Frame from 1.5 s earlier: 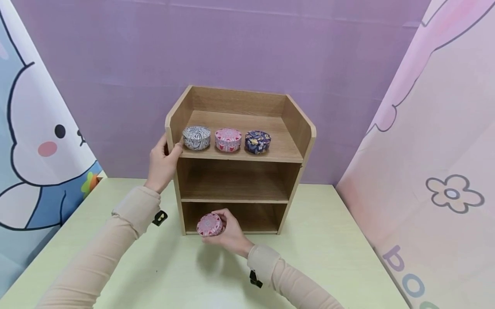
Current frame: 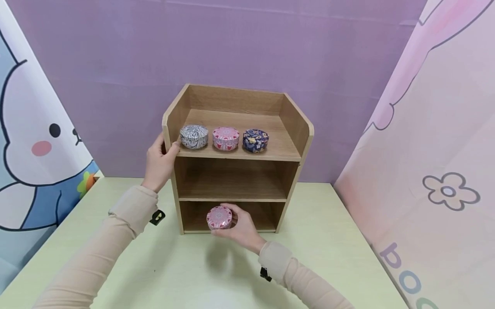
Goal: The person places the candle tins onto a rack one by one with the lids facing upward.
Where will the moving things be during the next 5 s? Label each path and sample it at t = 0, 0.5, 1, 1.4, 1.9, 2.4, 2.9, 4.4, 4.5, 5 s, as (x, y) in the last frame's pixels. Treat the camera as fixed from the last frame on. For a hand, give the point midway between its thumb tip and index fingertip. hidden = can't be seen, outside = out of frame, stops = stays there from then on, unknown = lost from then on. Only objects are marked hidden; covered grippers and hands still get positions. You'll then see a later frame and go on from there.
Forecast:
pink patterned candle tin: (220, 218) (234, 203) (258, 180) (274, 164) (285, 152) (286, 148) (285, 147) (283, 143) stops
right hand: (214, 219) (229, 202) (254, 177) (271, 162) (283, 149) (285, 144) stops

